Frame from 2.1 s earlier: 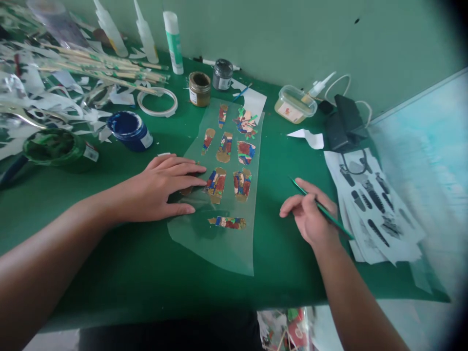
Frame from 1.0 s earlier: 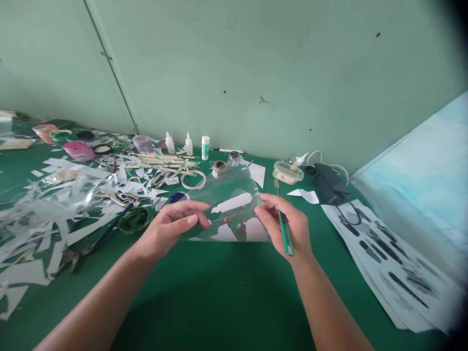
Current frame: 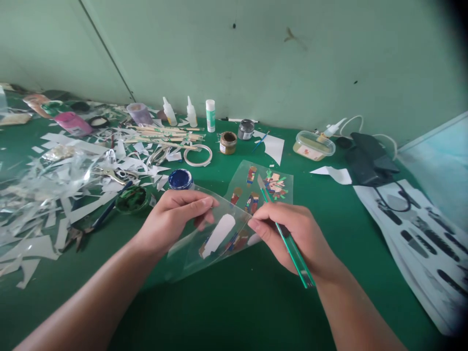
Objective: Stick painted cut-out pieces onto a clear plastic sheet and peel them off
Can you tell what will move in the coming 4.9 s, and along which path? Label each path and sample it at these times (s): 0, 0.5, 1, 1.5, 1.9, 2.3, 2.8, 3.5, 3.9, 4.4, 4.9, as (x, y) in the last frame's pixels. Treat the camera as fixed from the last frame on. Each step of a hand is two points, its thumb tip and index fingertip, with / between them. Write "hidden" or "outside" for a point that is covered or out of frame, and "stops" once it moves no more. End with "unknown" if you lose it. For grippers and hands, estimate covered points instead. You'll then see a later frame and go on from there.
clear plastic sheet with painted cut-outs: (234, 224) (233, 223) (236, 221) (237, 219) (245, 198) (246, 198) (239, 207) (237, 214) (241, 209) (239, 206) (239, 205)
green craft knife: (288, 240) (289, 239) (286, 237) (294, 233) (316, 217) (307, 219) (306, 211) (299, 217) (302, 227) (299, 225) (303, 231)
left hand: (214, 201)/(216, 214) (215, 201)/(215, 214) (217, 202)/(216, 215) (205, 206)/(219, 187) (207, 205)/(209, 183) (206, 193)/(205, 189) (188, 196)/(198, 196) (197, 233)/(212, 216) (205, 240)/(220, 206) (209, 223)/(222, 209) (208, 218)/(220, 206)
right hand: (252, 222)/(258, 233) (254, 224)/(259, 234) (256, 223)/(259, 233) (256, 216)/(256, 214) (283, 189)/(284, 194) (272, 203)/(271, 198) (276, 202)/(270, 203) (272, 208)/(263, 189) (264, 210)/(258, 208) stops

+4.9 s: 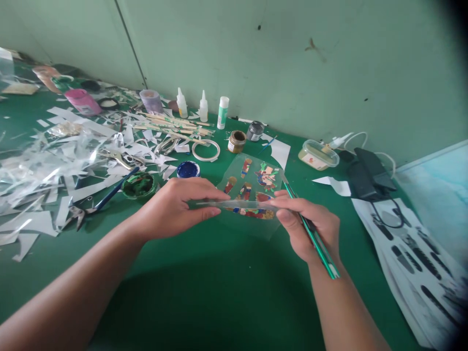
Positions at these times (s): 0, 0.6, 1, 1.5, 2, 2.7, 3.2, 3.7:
clear plastic sheet with painted cut-outs: (249, 202) (249, 198) (254, 203) (259, 229) (260, 229) (257, 223) (256, 213) (254, 213)
green craft knife: (312, 232) (311, 230) (318, 228) (348, 210) (338, 201) (314, 194) (301, 190) (274, 200)
left hand: (219, 211)/(231, 201) (220, 213)/(232, 202) (215, 257)/(239, 193) (220, 268)/(237, 239) (229, 216)/(240, 222) (214, 213)/(239, 214) (207, 214)/(239, 205) (216, 214)/(239, 210)
right hand: (275, 212)/(269, 205) (276, 210)/(273, 198) (289, 198)/(281, 199) (371, 189)/(318, 166) (322, 179)/(321, 173) unknown

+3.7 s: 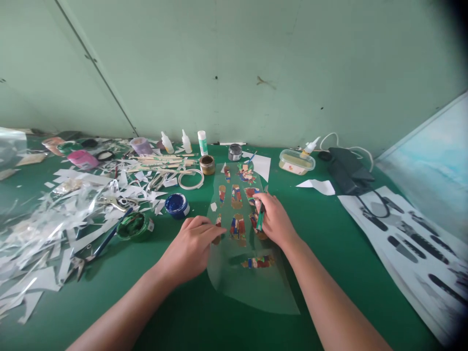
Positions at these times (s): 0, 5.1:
green craft knife: (260, 214) (303, 225)
right hand: (261, 208)/(252, 199) (283, 216)/(274, 211)

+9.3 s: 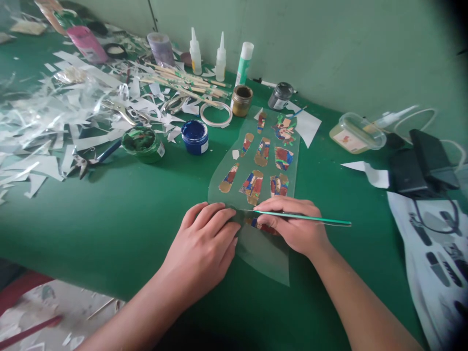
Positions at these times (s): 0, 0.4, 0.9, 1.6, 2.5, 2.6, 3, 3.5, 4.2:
green craft knife: (296, 216) (297, 218) (297, 220) (299, 219) (304, 219) (304, 219) (312, 219) (321, 225) (337, 224)
right hand: (257, 218)/(256, 214) (256, 217)/(257, 216) (258, 217)/(257, 220) (261, 216)/(262, 222) (267, 216)/(269, 222) (268, 215)/(269, 221) (276, 216)/(277, 221) (284, 220)/(284, 226) (296, 221)/(296, 227)

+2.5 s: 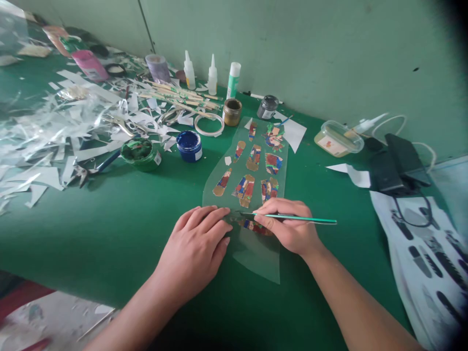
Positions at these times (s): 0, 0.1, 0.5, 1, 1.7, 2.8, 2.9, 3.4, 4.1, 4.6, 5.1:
green craft knife: (289, 217) (289, 217) (297, 217) (304, 222) (319, 221) (327, 219) (327, 219) (334, 217) (347, 209) (324, 219) (318, 230)
left hand: (225, 237)/(230, 232) (224, 237)/(230, 233) (223, 237)/(230, 232) (223, 237)/(230, 232) (223, 237)/(229, 232) (225, 237)/(228, 231) (224, 238)/(228, 231) (224, 238)/(228, 231) (224, 238)/(230, 232) (216, 235)/(228, 229) (216, 244)/(226, 244)
right hand: (257, 216)/(258, 222) (258, 215)/(259, 220) (265, 216)/(266, 221) (272, 219)/(273, 224) (283, 220)/(284, 225) (290, 221)/(296, 230) (292, 221)/(296, 229) (299, 219)/(305, 228) (321, 207)/(320, 213) (301, 203)/(299, 216) (290, 225)/(310, 222)

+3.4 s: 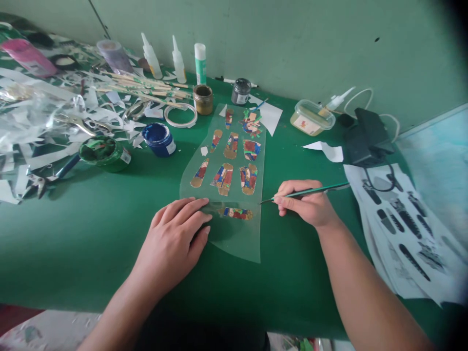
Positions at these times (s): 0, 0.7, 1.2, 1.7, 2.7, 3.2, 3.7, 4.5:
clear plastic sheet with painted cut-outs: (224, 180) (224, 180) (224, 181) (226, 189) (224, 190) (217, 203) (213, 200) (231, 217)
green craft knife: (306, 192) (315, 182) (297, 196) (290, 206) (309, 232) (297, 266) (286, 266) (292, 313)
left hand: (205, 227)/(210, 220) (204, 228)/(211, 222) (195, 226)/(208, 219) (196, 234)/(206, 233) (199, 330)/(212, 339) unknown
right hand: (274, 199)/(281, 207) (293, 184)/(293, 190) (274, 184)/(276, 196) (264, 205)/(284, 200) (272, 232)/(294, 221) (252, 270)/(275, 249) (240, 262)/(258, 253) (240, 284)/(271, 283)

